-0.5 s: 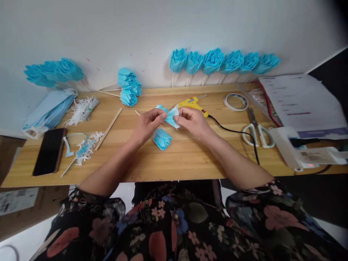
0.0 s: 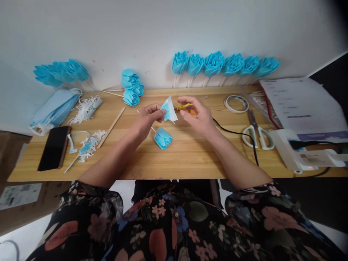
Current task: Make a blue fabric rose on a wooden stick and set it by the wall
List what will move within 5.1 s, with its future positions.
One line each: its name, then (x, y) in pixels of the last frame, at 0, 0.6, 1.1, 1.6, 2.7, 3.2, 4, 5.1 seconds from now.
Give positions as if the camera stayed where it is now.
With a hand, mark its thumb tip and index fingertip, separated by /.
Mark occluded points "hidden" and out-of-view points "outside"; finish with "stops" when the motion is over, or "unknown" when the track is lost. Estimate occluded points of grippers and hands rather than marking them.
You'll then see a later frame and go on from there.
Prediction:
blue fabric petal piece: (169, 111) (169, 112) (170, 113) (172, 115) (172, 115) (174, 117) (171, 117) (172, 122)
left hand: (169, 112)/(163, 117) (170, 116)/(164, 120) (173, 117)/(165, 121) (176, 119)/(168, 123) (173, 118)/(166, 123) (176, 122)/(169, 124) (171, 121)/(166, 122) (174, 124)/(169, 125)
right hand: (181, 112)/(176, 101) (173, 119)/(172, 120) (172, 119)/(173, 110) (172, 119)/(169, 111) (172, 121)/(167, 109) (172, 121)/(168, 110) (174, 119)/(169, 109) (175, 117)/(173, 119)

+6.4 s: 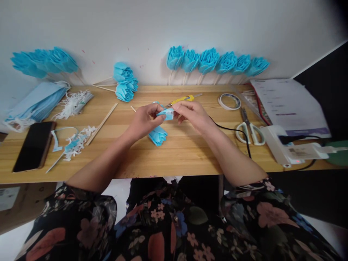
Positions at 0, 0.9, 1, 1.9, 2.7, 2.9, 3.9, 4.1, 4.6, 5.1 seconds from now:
blue fabric petal piece: (167, 115) (168, 113) (168, 112) (168, 112) (169, 112) (169, 109) (162, 109) (162, 110) (166, 114) (167, 111)
left hand: (166, 116)/(162, 118) (170, 115)/(162, 116) (169, 115)/(163, 116) (167, 112)/(161, 115) (169, 112)/(163, 116) (165, 105)/(161, 118) (163, 107)/(158, 113) (162, 107)/(158, 112) (171, 112)/(162, 116) (167, 111)/(162, 117)
right hand: (170, 105)/(173, 115) (169, 111)/(173, 115) (171, 110)/(174, 115) (171, 109)/(174, 114) (170, 109)/(177, 115) (171, 107)/(178, 113) (168, 116)/(164, 111) (173, 107)/(170, 98) (169, 110)/(166, 105) (171, 106)/(167, 104)

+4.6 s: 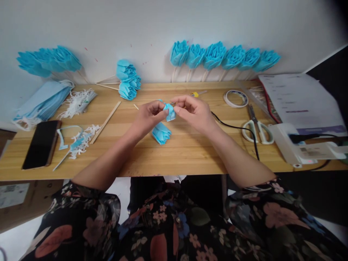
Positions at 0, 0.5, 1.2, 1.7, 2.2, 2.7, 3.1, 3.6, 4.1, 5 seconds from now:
blue fabric petal piece: (170, 112) (171, 109) (172, 112) (174, 114) (173, 116) (173, 116) (172, 116) (173, 114) (173, 114) (167, 106)
left hand: (175, 111)/(166, 114) (171, 110)/(165, 116) (171, 113)/(168, 118) (170, 114)/(168, 120) (173, 115)/(168, 121) (176, 115)/(167, 121) (173, 114)/(166, 121) (176, 117)/(171, 119) (173, 117)/(169, 119) (168, 107)/(162, 111)
right hand: (172, 109)/(170, 103) (175, 104)/(170, 102) (173, 110)/(168, 104) (175, 107)/(169, 104) (173, 112)/(168, 106) (173, 113)/(167, 105) (172, 113)/(166, 105) (173, 112)/(168, 103) (170, 113)/(166, 103) (170, 113)/(171, 114)

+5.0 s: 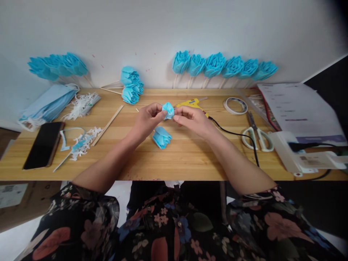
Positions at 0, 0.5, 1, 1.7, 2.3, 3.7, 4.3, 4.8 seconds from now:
blue fabric petal piece: (168, 111) (171, 112) (170, 115) (172, 112) (171, 122) (171, 120) (171, 122) (173, 118)
left hand: (169, 112)/(163, 116) (173, 115)/(167, 118) (169, 112)/(164, 115) (166, 106)/(165, 114) (171, 119)/(168, 121) (171, 119)/(166, 122) (172, 121)/(166, 124) (172, 114)/(165, 123)
right hand: (171, 118)/(172, 118) (173, 118)/(176, 121) (171, 121)/(171, 121) (174, 117)/(177, 119) (171, 126)/(178, 126) (173, 119)/(174, 120) (168, 122)/(175, 124) (172, 117)/(178, 119)

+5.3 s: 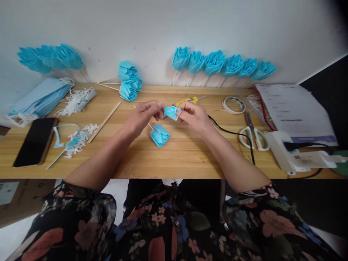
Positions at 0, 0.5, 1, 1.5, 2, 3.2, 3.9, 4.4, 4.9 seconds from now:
blue fabric petal piece: (171, 112) (171, 110) (170, 114) (173, 116) (175, 109) (172, 112) (172, 113) (167, 104) (163, 98)
left hand: (166, 104)/(163, 117) (170, 114)/(164, 116) (167, 117)/(161, 119) (172, 116)/(166, 119) (178, 118)/(171, 118) (172, 119)/(166, 121) (170, 117)/(164, 120) (168, 110)/(162, 114) (165, 104)/(159, 111)
right hand: (173, 111)/(178, 115) (173, 110)/(175, 113) (178, 106)/(174, 108) (173, 114)/(170, 108) (179, 106)/(177, 96) (176, 111)/(173, 103) (179, 105)/(173, 103) (203, 94)/(201, 95) (199, 111)/(197, 107)

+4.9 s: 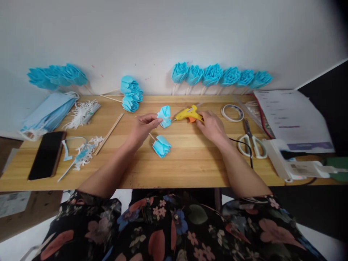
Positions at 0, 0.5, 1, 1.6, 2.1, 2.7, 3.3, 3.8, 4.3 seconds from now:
blue fabric petal piece: (164, 113) (163, 112) (163, 113) (163, 115) (164, 115) (165, 115) (162, 112) (166, 116) (170, 121)
yellow hot glue gun: (189, 114) (213, 100) (203, 107) (194, 112) (194, 112) (194, 113) (198, 115) (185, 127) (185, 127)
right hand: (198, 120)/(197, 115) (206, 113)/(202, 110) (195, 122)/(197, 115) (195, 119)/(193, 122) (195, 119)/(194, 122) (194, 120)/(194, 124) (198, 120)/(201, 124) (188, 116)/(184, 112) (173, 117)/(173, 111)

